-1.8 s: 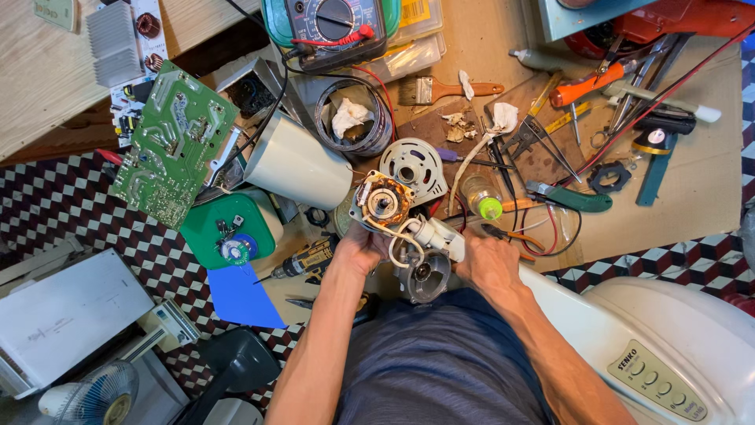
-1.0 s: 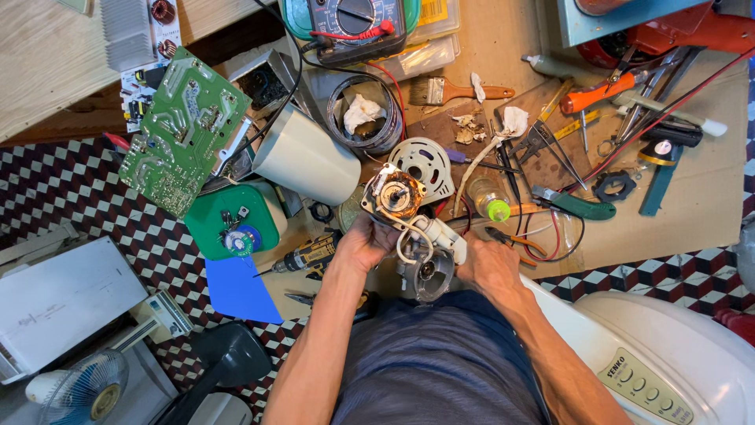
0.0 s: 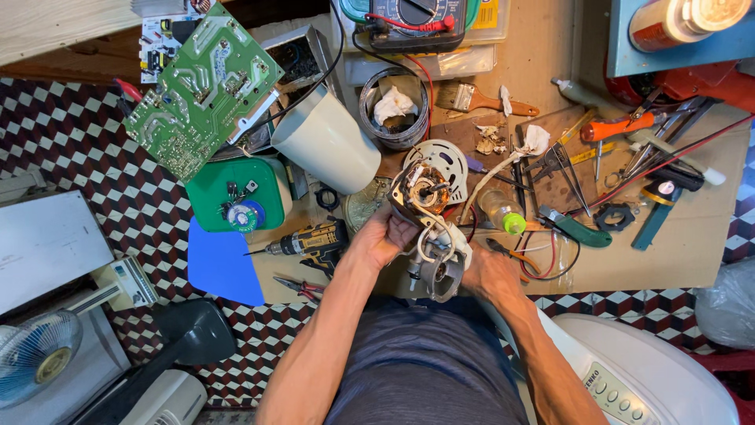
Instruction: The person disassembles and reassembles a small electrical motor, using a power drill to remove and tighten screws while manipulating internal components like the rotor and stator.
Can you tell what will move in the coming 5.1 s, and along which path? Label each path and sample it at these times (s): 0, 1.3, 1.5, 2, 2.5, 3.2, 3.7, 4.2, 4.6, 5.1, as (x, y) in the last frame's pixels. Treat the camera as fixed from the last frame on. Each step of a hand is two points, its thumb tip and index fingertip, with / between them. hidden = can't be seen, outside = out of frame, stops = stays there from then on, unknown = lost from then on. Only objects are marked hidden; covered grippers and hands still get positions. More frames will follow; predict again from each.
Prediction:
fan motor with copper windings: (420, 195) (424, 196) (423, 195) (417, 198) (417, 198) (417, 199) (421, 201) (427, 202) (412, 208) (365, 227)
white Senko fan stand: (609, 385) (587, 378) (594, 382) (604, 392) (606, 392) (606, 393) (600, 394) (589, 391) (584, 384) (565, 392)
left hand: (395, 198)/(406, 199) (394, 197)/(407, 198) (394, 199)/(406, 201) (393, 201)/(407, 202) (392, 203)/(406, 205) (393, 203)/(407, 206) (395, 206)/(408, 206) (392, 205)/(409, 208) (370, 221)/(392, 226) (340, 232)/(355, 229)
right hand: (455, 267)/(470, 252) (456, 262)/(466, 247) (451, 264)/(468, 253) (450, 267)/(472, 258) (450, 269)/(472, 259) (450, 270)/(472, 266) (452, 267)/(468, 254) (446, 283)/(460, 270) (431, 288)/(434, 274) (428, 278)/(435, 264)

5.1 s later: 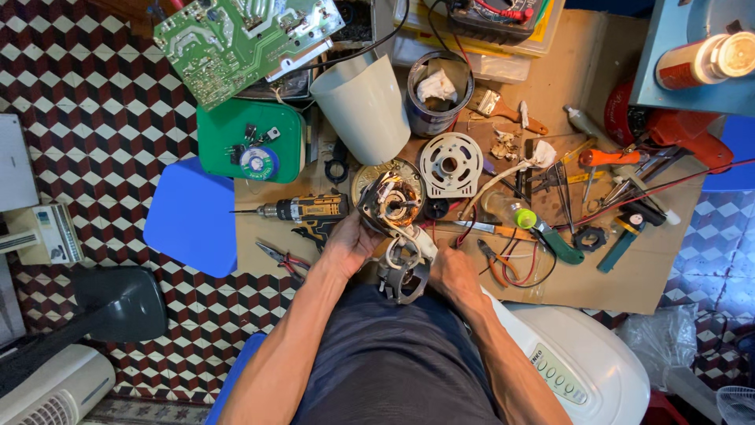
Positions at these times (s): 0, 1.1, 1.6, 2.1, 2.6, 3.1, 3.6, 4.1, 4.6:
fan motor with copper windings: (390, 204) (379, 212) (383, 215) (386, 214) (389, 211) (394, 213) (392, 207) (397, 210) (394, 239)
white Senko fan stand: (554, 368) (510, 372) (504, 375) (499, 377) (496, 383) (506, 383) (553, 399) (557, 409) (509, 415)
left hand: (366, 205)/(380, 204) (373, 207)/(387, 208) (372, 203)/(390, 207) (373, 201)/(393, 208) (375, 200)/(394, 208) (379, 203)/(396, 209) (374, 210)/(386, 207) (377, 215)/(388, 212) (368, 235)/(384, 240)
right hand: (435, 264)/(441, 253) (384, 227)/(391, 211) (386, 230)/(394, 217) (393, 230)/(398, 218) (399, 226)/(404, 213) (412, 216)/(421, 224) (523, 259)/(486, 243) (439, 324)/(480, 267) (424, 335)/(461, 271)

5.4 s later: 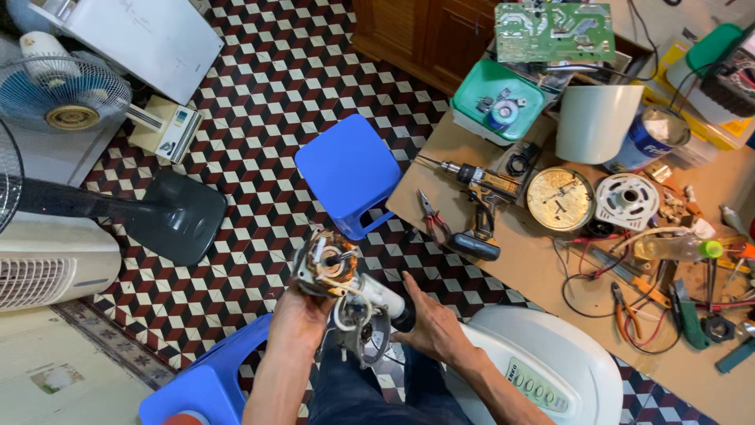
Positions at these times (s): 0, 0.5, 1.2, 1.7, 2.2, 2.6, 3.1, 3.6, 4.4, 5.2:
fan motor with copper windings: (326, 264) (176, 244) (217, 118) (248, 105) (244, 75) (234, 73) (270, 75) (283, 80) (273, 90) (287, 84)
gray metal motor end cover with gearbox: (361, 332) (361, 332) (361, 332) (361, 332) (361, 332) (361, 332) (361, 332) (346, 132) (372, 96) (361, 133)
white Senko fan stand: (527, 375) (368, 309) (315, 160) (331, 166) (318, 162) (352, 164) (367, 165) (360, 159) (346, 167) (347, 174)
left hand: (305, 272)/(315, 264) (132, 253)/(150, 244) (146, 100)/(181, 113) (184, 80)/(207, 94) (180, 54)/(206, 72) (187, 62)/(208, 60) (223, 69)/(232, 61) (231, 64)/(250, 71) (219, 75)/(242, 86) (227, 65)/(251, 85)
right hand: (392, 343)/(411, 269) (255, 303)/(272, 229) (279, 179)/(269, 128) (319, 189)/(325, 154) (501, 241)/(517, 235) (540, 200)/(548, 192) (455, 140)/(444, 144) (386, 113)/(344, 130) (380, 120)/(389, 81) (376, 132)/(356, 125)

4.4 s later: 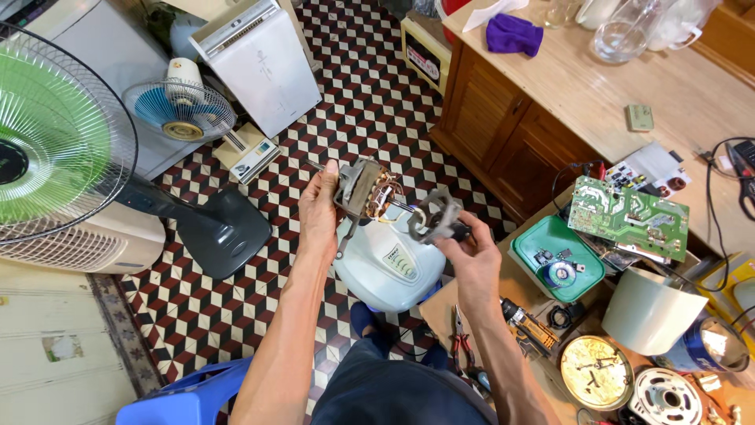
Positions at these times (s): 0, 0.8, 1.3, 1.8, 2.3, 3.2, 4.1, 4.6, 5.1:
fan motor with copper windings: (363, 189) (377, 190) (370, 190) (362, 186) (368, 186) (384, 185) (355, 183) (365, 186) (365, 189)
gray metal motor end cover with gearbox: (436, 217) (415, 238) (400, 236) (400, 236) (400, 236) (400, 236) (400, 236) (400, 236) (424, 229)
white Senko fan stand: (390, 257) (390, 263) (375, 261) (356, 257) (365, 259) (381, 246) stops
left hand: (330, 167)/(341, 177) (339, 163)/(349, 180) (334, 164)/(350, 183) (326, 165)/(343, 193) (331, 178)/(325, 165) (399, 204)/(398, 164) (377, 174)/(377, 166) (385, 177)/(386, 171) (390, 180)/(395, 172)
right hand: (438, 239)/(454, 211) (431, 249)/(414, 231) (361, 235)/(398, 165) (348, 220)/(382, 161) (354, 223)/(387, 166) (411, 198)/(426, 165) (403, 133)/(405, 139) (439, 238)/(406, 243) (425, 250)/(443, 231)

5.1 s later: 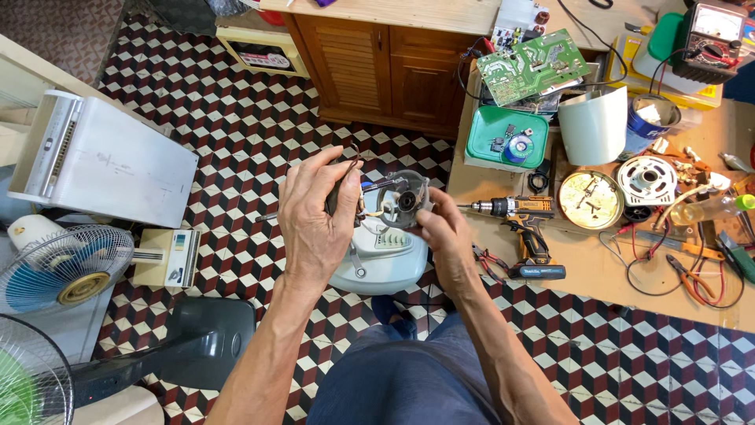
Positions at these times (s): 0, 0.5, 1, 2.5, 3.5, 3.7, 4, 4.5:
fan motor with copper windings: (337, 201) (341, 200) (337, 198) (351, 184) (347, 183) (342, 187) stops
gray metal motor end cover with gearbox: (403, 199) (406, 194) (398, 177) (409, 169) (404, 167) stops
left hand: (355, 176)/(352, 165) (359, 175)/(355, 164) (360, 178)/(363, 152) (381, 167)/(379, 161) (376, 165)/(376, 159) (374, 159)/(375, 153) (375, 163)/(376, 156) (373, 170)/(372, 149)
right hand: (422, 214)/(418, 189) (423, 195)/(417, 185) (412, 190)/(419, 164) (396, 191)/(422, 156) (386, 191)/(419, 155) (383, 190)/(417, 154) (380, 192)/(412, 153) (386, 190)/(412, 147)

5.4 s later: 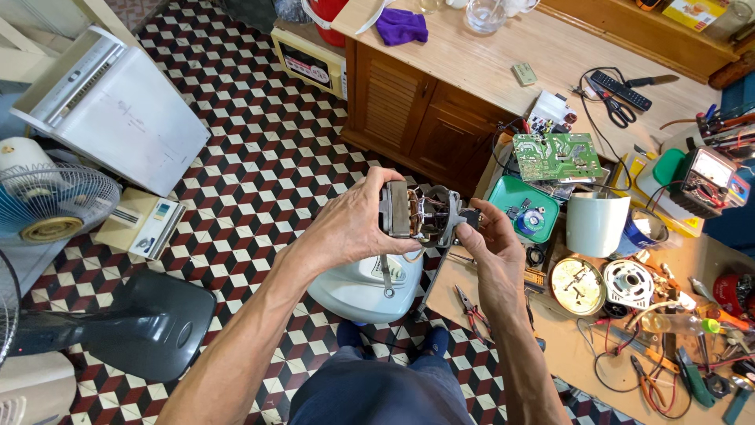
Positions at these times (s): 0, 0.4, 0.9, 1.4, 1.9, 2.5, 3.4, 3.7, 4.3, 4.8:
fan motor with copper windings: (401, 209) (399, 206) (398, 206) (400, 209) (402, 212) (407, 212) (424, 213) (423, 211) (429, 210) (409, 230)
left hand: (416, 253)/(395, 180) (412, 249)/(392, 176) (406, 246)/(391, 176) (408, 246)/(393, 179) (409, 256)/(399, 182) (418, 259)/(417, 185) (444, 267)/(436, 185) (441, 270)/(435, 187) (450, 268)/(439, 185) (420, 266)/(354, 217)
right hand: (463, 228)/(473, 204) (464, 227)/(475, 203) (463, 227)/(480, 201) (457, 224)/(474, 196) (449, 224)/(466, 194) (438, 252)/(459, 186) (438, 250)/(448, 198) (437, 251)/(449, 197) (440, 249)/(451, 197) (459, 237)/(435, 188)

